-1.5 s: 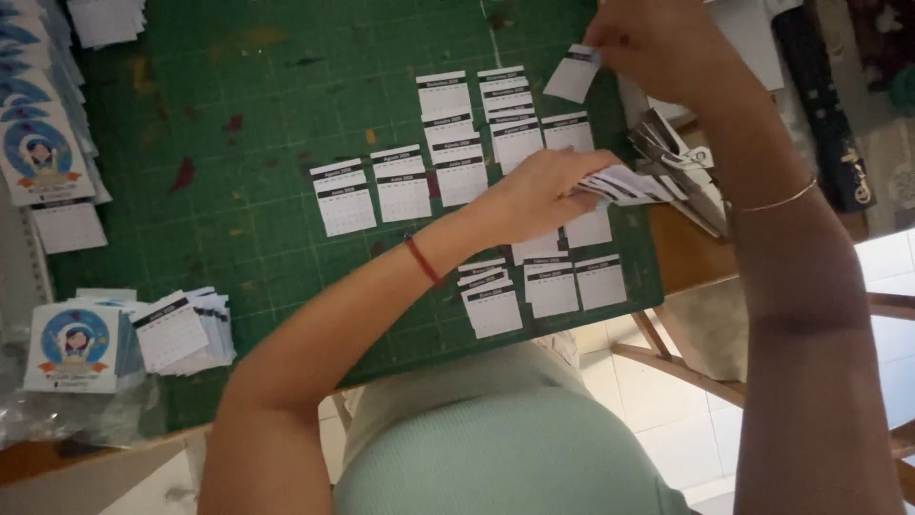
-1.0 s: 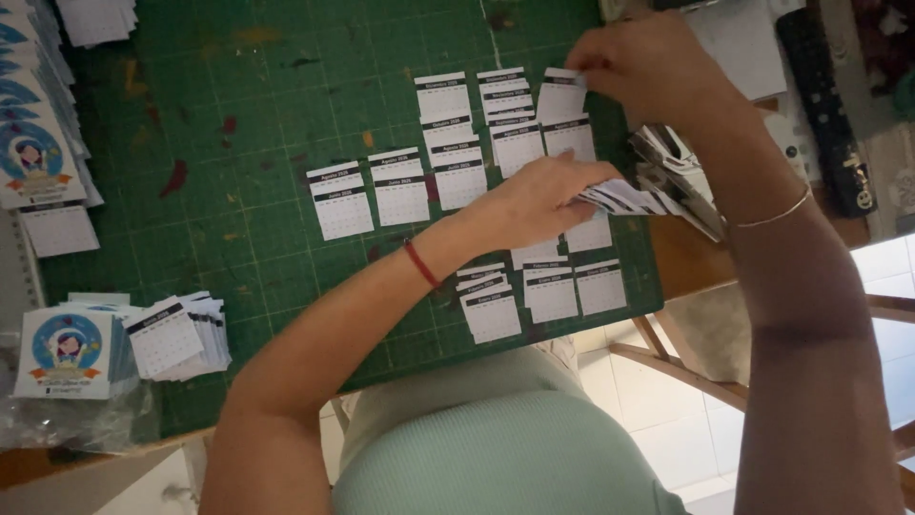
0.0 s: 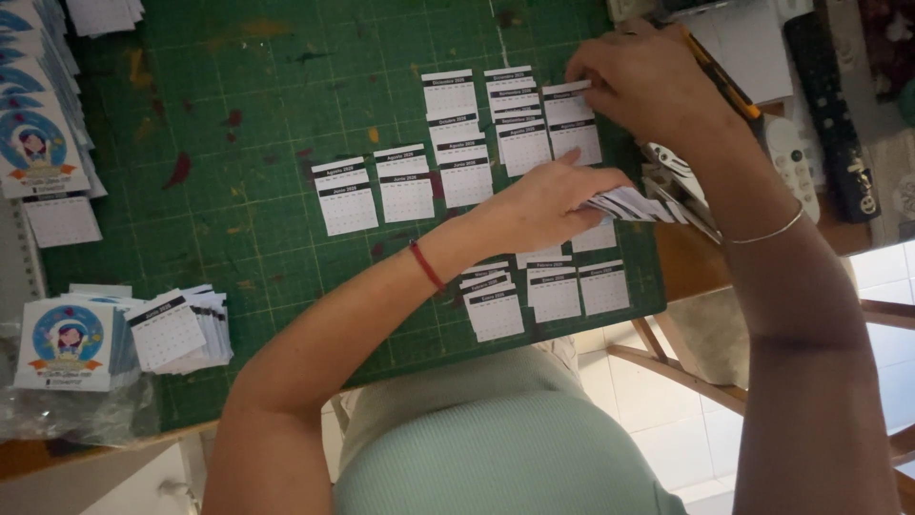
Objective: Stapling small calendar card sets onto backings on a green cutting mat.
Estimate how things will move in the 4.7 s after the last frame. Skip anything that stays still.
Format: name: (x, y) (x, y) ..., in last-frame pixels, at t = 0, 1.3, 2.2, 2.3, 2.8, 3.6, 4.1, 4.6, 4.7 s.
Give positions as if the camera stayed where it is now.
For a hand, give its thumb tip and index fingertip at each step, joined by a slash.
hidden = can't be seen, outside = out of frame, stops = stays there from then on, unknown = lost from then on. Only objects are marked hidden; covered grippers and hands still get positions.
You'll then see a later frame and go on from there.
fanned bunch of small calendar cards: (629, 206) (450, 269) (450, 268) (450, 268) (441, 263) (405, 210) (376, 197) (317, 161) (311, 159)
small white calendar card: hidden hidden hidden hidden hidden (457, 178) (488, 135) (563, 86) (557, 87)
left hand: (599, 211)/(631, 198) (444, 277)/(467, 253) (440, 278)/(466, 251) (439, 279)/(467, 253) (436, 275)/(461, 243) (414, 233)/(423, 182) (399, 224)/(401, 175) (336, 186)/(314, 138) (330, 187)/(306, 138)
right hand: (591, 86)/(579, 80) (548, 103)/(528, 105) (543, 113)/(523, 113) (544, 114)/(524, 118) (561, 104)/(530, 108) (486, 152)/(479, 158) (528, 108)/(521, 111) (602, 73)/(594, 72) (591, 69)/(582, 76)

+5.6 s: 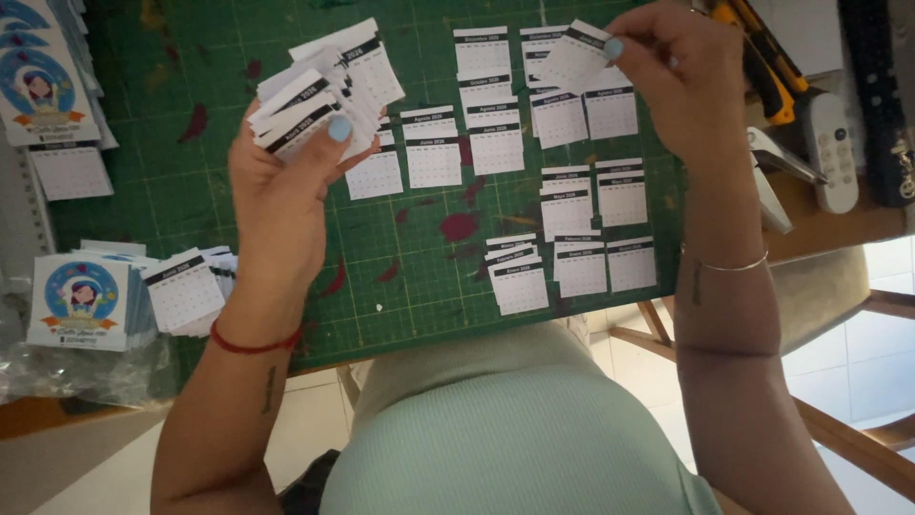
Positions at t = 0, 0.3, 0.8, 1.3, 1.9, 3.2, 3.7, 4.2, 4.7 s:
fanned bunch of small calendar cards: (323, 97) (303, 90) (264, 86) (304, 95) (252, 112) (43, 384) (80, 360) (108, 356) (101, 374)
small white calendar card: (578, 56) (573, 55) (581, 44) (587, 78) (594, 120) (206, 292) (202, 287) (197, 285) (191, 283)
small white calendar card: hidden hidden hidden hidden hidden hidden hidden (154, 289) (190, 254)
left hand: (344, 130)/(312, 69) (320, 128)/(287, 63) (288, 121)/(249, 61) (323, 129)/(293, 69) (275, 152)/(240, 84) (82, 407)/(15, 381) (103, 389)/(62, 353) (140, 370)/(99, 335) (134, 386)/(90, 353)

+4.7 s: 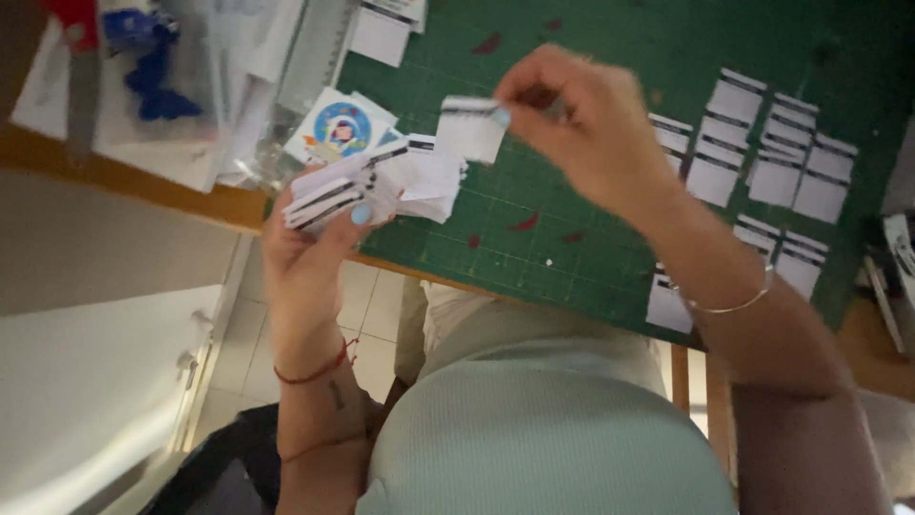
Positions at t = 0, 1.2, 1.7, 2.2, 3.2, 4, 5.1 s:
fanned bunch of small calendar cards: (347, 189) (677, 238) (669, 236) (663, 238) (670, 231) (685, 220) (627, 121)
small white calendar card: (470, 129) hidden hidden (773, 63) (683, 90) (679, 102) (679, 102)
left hand: (367, 211)/(346, 169) (654, 241)/(693, 243) (654, 244)/(696, 247) (647, 244)/(682, 247) (656, 235)/(672, 242) (668, 228)/(697, 228) (618, 150)/(642, 140)

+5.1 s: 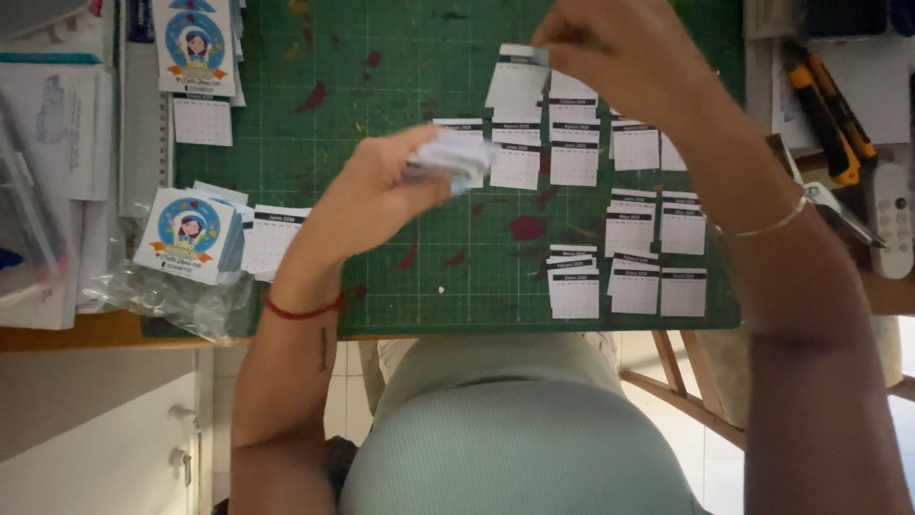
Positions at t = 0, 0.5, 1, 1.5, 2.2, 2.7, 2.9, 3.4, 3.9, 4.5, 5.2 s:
fanned bunch of small calendar cards: (452, 157) (488, 235) (488, 234) (413, 200) (337, 255) (336, 262) (344, 265) (331, 276) (239, 298) (219, 291) (143, 296)
small white calendar card: (518, 77) (461, 88) (455, 110) stops
small white calendar card: hidden hidden hidden hidden (366, 238) (381, 236) (396, 232) (390, 239) (333, 218) (205, 270) (256, 242)
left hand: (454, 186)/(473, 170) (474, 246)/(476, 248) (478, 243)/(473, 248) (422, 219)/(438, 196) (364, 271)/(358, 220) (362, 276)/(342, 227) (371, 278)/(353, 232) (353, 286)/(336, 247) (265, 311)/(232, 278) (249, 297)/(217, 266) (177, 308)/(125, 268)
right hand: (548, 53)/(540, 53) (489, 70)/(480, 63) (476, 88)/(464, 89) (465, 91)/(462, 88) (386, 220)/(388, 218) (417, 212)/(404, 228) (427, 219)/(418, 224) (429, 215)/(414, 224) (380, 196)/(361, 190) (257, 273)/(260, 257) (291, 222)/(299, 224)

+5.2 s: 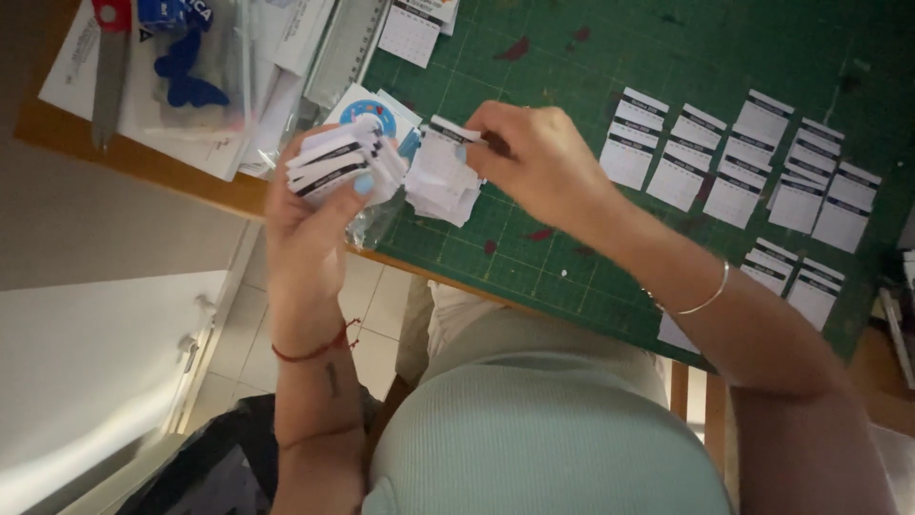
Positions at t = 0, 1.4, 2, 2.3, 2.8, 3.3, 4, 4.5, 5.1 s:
fanned bunch of small calendar cards: (343, 162) (390, 140) (405, 143) (424, 165) (552, 209) (547, 212) (584, 237) (609, 246) (715, 255)
small white calendar card: (445, 152) (451, 170) stops
small white calendar card: hidden hidden hidden hidden (604, 206) (623, 198) (685, 210) (763, 132) (735, 70)
left hand: (366, 185)/(339, 130) (409, 160)/(394, 107) (420, 156)/(416, 108) (445, 197)/(427, 137) (565, 229)/(568, 186) (562, 230)/(566, 189) (589, 258)/(598, 224) (595, 259)/(626, 241) (700, 260)/(730, 258)
right hand: (470, 147)/(471, 153) (479, 195)/(488, 110) (499, 228)/(475, 213) (539, 185)/(510, 170) (623, 191)/(602, 186) (660, 184)/(637, 177) (729, 200)/(712, 200) (811, 132)/(802, 122) (775, 73)/(782, 66)

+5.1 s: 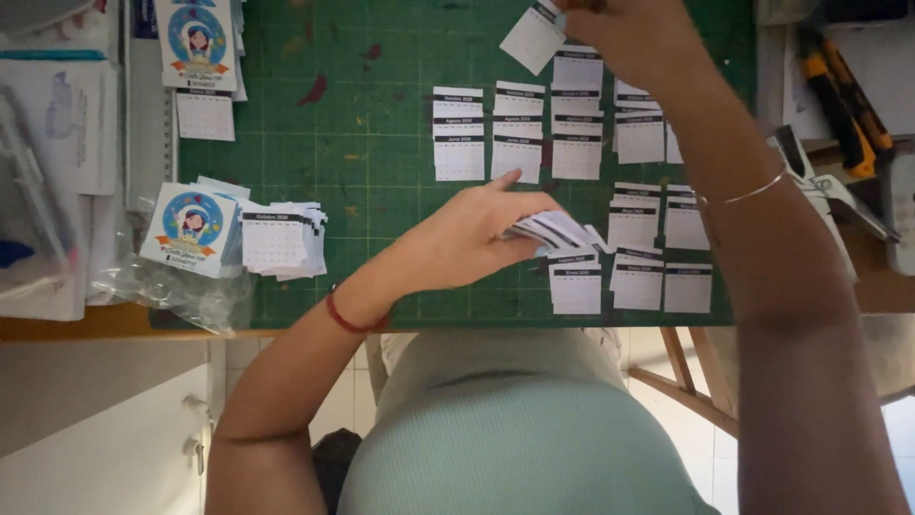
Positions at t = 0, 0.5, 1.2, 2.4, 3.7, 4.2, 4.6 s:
fanned bunch of small calendar cards: (555, 232) (558, 211) (556, 211) (556, 213) (556, 218) (513, 177) (504, 210)
small white calendar card: (535, 37) (531, 47) (526, 64) (536, 70) (517, 91) stops
left hand: (543, 241)/(568, 230) (543, 225)/(564, 216) (541, 221)/(563, 218) (541, 222)/(562, 218) (541, 225)/(564, 223) (504, 200)/(528, 176) (486, 224)/(512, 210)
right hand: (569, 28)/(576, 18) (563, 31)/(551, 33) (549, 37)/(534, 38) (570, 40)/(553, 41) (536, 91)/(521, 89) (547, 80)/(534, 83) (555, 78)/(532, 82)

